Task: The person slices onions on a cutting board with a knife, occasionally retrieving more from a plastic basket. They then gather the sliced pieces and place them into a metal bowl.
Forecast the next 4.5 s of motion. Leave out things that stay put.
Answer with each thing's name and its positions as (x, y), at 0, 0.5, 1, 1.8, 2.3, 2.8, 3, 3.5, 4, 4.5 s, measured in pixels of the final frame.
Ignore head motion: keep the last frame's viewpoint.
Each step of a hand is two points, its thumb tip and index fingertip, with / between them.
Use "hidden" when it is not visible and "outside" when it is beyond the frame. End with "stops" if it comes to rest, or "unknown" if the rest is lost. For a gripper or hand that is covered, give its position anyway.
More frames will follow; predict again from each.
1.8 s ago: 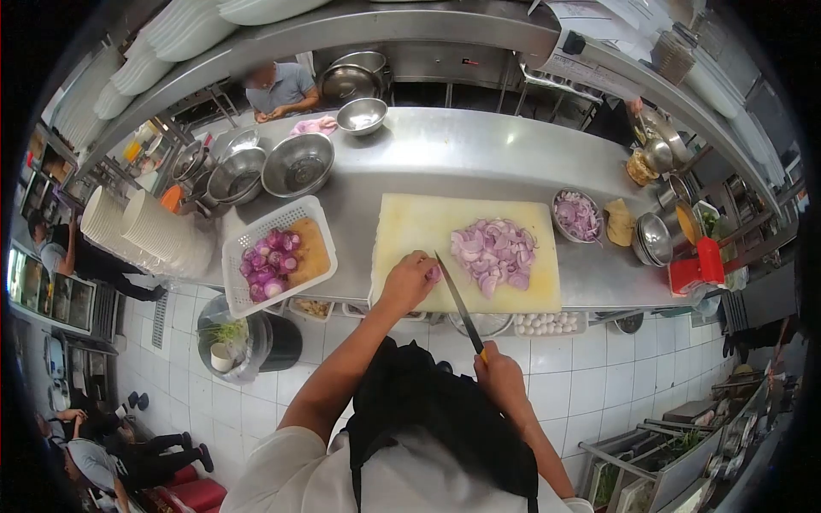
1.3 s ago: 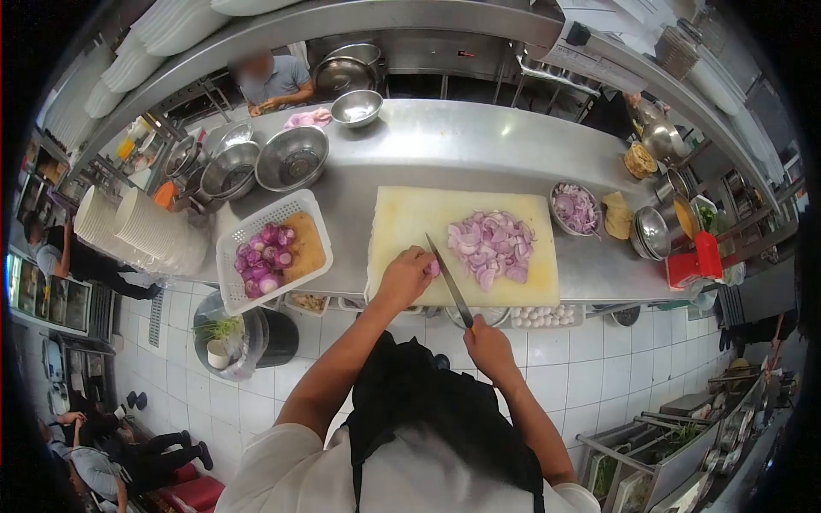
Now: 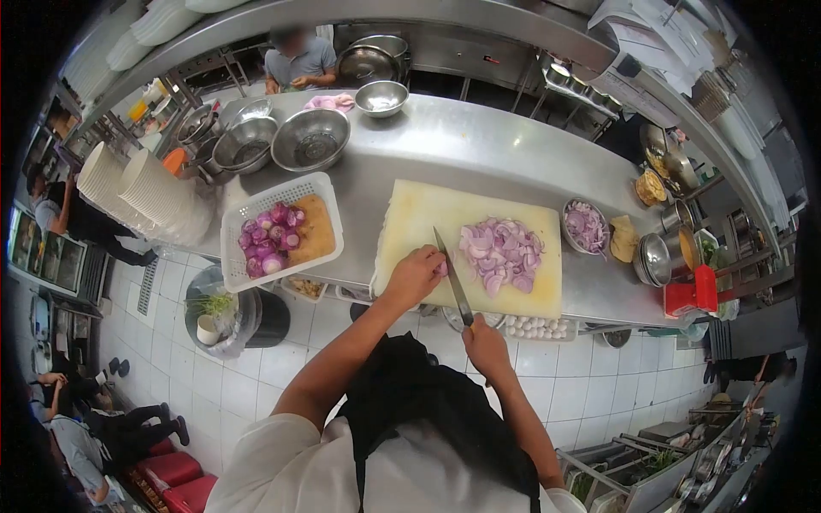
knife with yellow handle: (455, 282) (459, 294) (479, 274) (463, 286) (463, 288) (466, 298) (459, 283) (468, 294) (464, 280) (464, 290)
left hand: (439, 275)/(442, 265) (439, 274)/(441, 264) (439, 263)/(434, 248) (445, 276)/(445, 259) stops
right hand: (465, 328)/(475, 324) (470, 344)/(479, 341) (490, 321)/(500, 317) (469, 334)/(480, 333) (472, 334)/(482, 332) (481, 349)/(490, 349) (469, 328)/(479, 327) (478, 343)/(488, 343) (472, 326)/(481, 326) (472, 338)/(481, 337)

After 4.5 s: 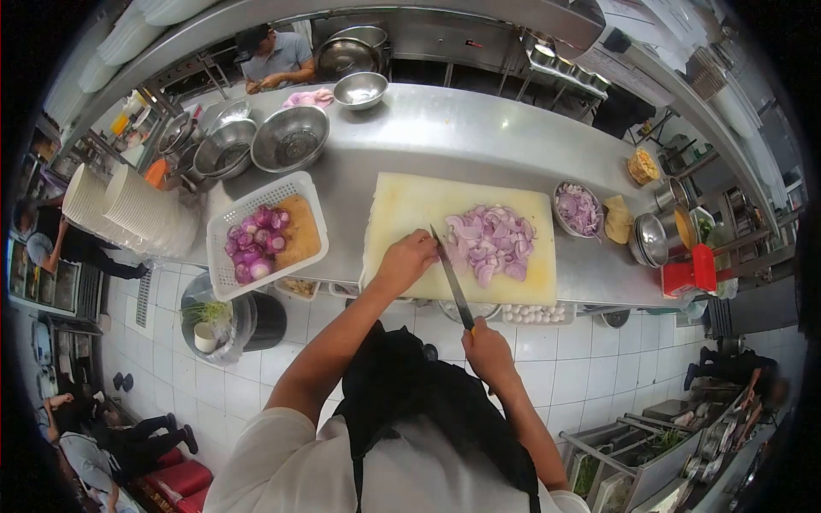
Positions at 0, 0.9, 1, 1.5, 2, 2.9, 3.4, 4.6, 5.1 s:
knife with yellow handle: (454, 282) (453, 281) (449, 278) (452, 272) (450, 275) (451, 282) (484, 275) (449, 262) (486, 240)
pile of sliced red onion: (490, 242) (490, 242) (490, 242) (490, 242) (490, 242) (490, 242) (490, 242) (490, 242) (505, 230)
left hand: (434, 259)/(435, 246) (434, 258)/(434, 248) (433, 258)/(433, 248) (433, 259)/(432, 249) (433, 258)/(432, 247) (430, 253)/(428, 236) (466, 278)/(491, 265) (326, 261)/(318, 234) unknown
right hand: (465, 332)/(475, 330) (465, 332)/(476, 330) (460, 329)/(470, 328) (465, 322)/(475, 321) (463, 327)/(473, 326) (467, 326)/(477, 325) (499, 325)/(516, 318) (477, 303)/(486, 303) (508, 275)/(518, 278)

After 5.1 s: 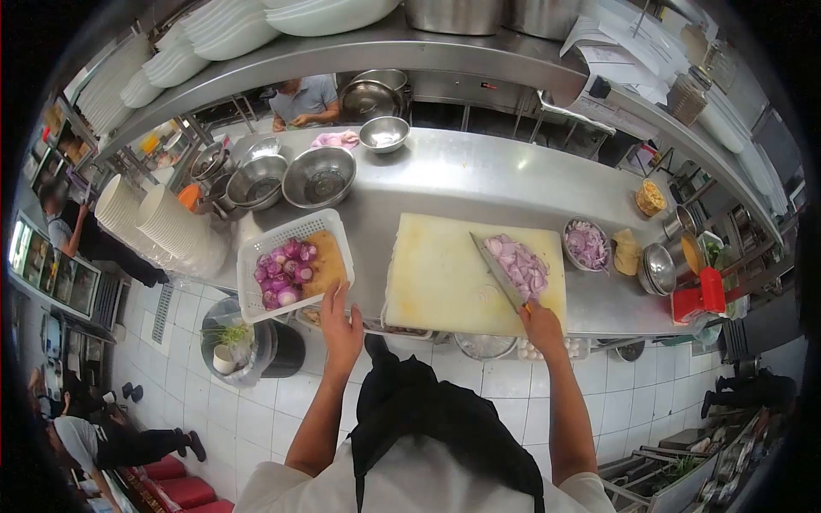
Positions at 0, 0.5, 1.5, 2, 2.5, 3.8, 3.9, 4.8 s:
knife with yellow handle: (500, 276) (472, 292) (481, 288) (484, 291) (480, 287) (557, 333) (553, 326) (470, 310)
peeled red onion: hidden hidden hidden hidden (253, 249) (510, 286) (502, 284) (430, 277)
right hand: (521, 308)/(530, 311) (490, 331)/(500, 334) (495, 327)/(506, 324) (495, 329)/(506, 326) (497, 332)/(511, 327) (564, 384)/(585, 376) (553, 387)/(572, 382) (484, 359)/(492, 358)

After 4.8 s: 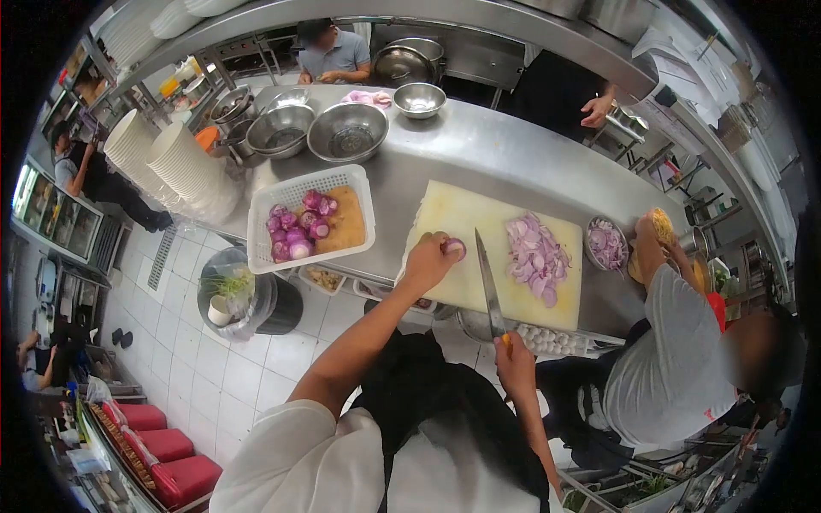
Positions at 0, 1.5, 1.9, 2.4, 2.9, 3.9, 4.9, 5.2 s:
knife with yellow handle: (490, 289) (478, 287) (525, 292) (515, 295) (527, 293) (510, 309) (500, 311) (500, 300)
left hand: (455, 256)/(446, 238) (467, 262)/(462, 241) (599, 373)/(604, 349) (589, 496)/(623, 478) (507, 248)/(522, 231) (459, 263)/(463, 243) (483, 279)/(488, 265) (483, 278)/(487, 266)
right hand: (498, 340)/(504, 341) (483, 321)/(489, 329) (514, 344)/(514, 348) (507, 346)/(511, 355) (517, 346)/(518, 348) (505, 362)/(511, 364) (499, 361)/(509, 364) (499, 348)/(507, 351)

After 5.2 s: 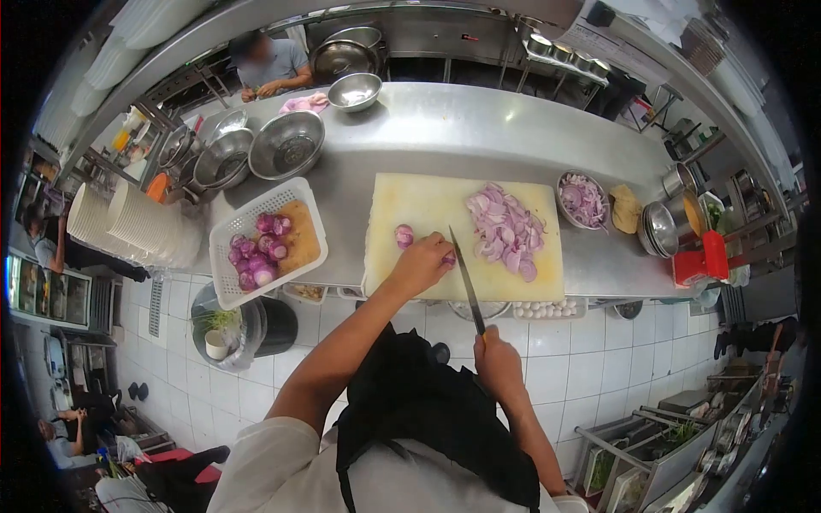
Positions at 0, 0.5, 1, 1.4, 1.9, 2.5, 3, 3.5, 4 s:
knife with yellow handle: (470, 286) (464, 276) (463, 278) (466, 283) (463, 270) (461, 277) (465, 281) (462, 281) (468, 298)
right hand: (478, 338)/(488, 339) (474, 328)/(484, 330) (474, 330)/(483, 332) (479, 337)/(489, 338) (479, 316)/(487, 317) (470, 326)/(481, 327) (470, 331)/(481, 327) (473, 335)/(483, 330) (485, 355)/(495, 349)

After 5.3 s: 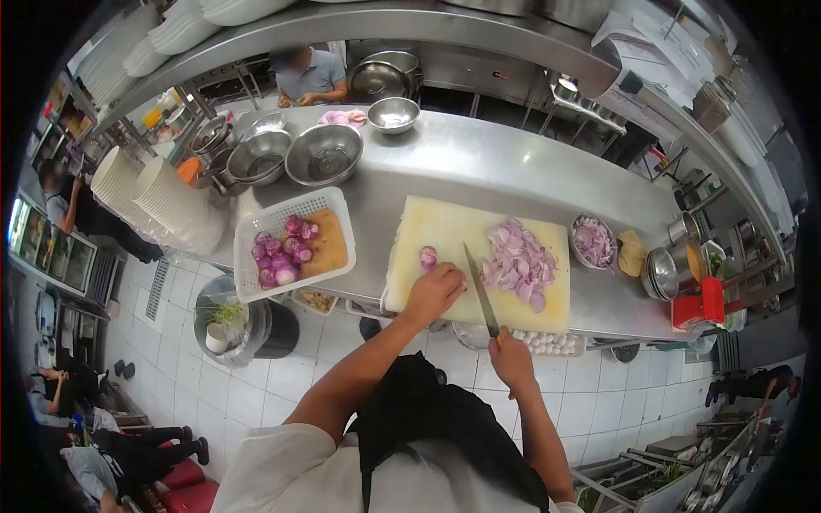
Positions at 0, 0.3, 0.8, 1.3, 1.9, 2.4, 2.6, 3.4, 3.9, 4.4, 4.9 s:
knife with yellow handle: (482, 294) (478, 308) (472, 297) (476, 297) (477, 304) (469, 295) (471, 295) (479, 301) (480, 297) (495, 309) (535, 324)
left hand: (463, 289)/(461, 282) (462, 288)/(461, 280) (461, 287)/(460, 279) (461, 288)/(461, 279) (461, 287)/(461, 280) (459, 287)/(459, 278) (461, 291)/(460, 278) (430, 268)/(437, 256) (452, 288)/(449, 275) (479, 303)/(505, 291) (483, 283)/(512, 271)
right hand: (492, 340)/(500, 339) (492, 359)/(501, 360) (483, 344)/(492, 343) (489, 347)/(498, 344) (489, 353)/(498, 352) (481, 340)/(488, 339) (482, 338)/(489, 337) (492, 341)/(496, 347) (490, 341)/(497, 338) (501, 342)/(511, 334) (541, 373)/(557, 359)

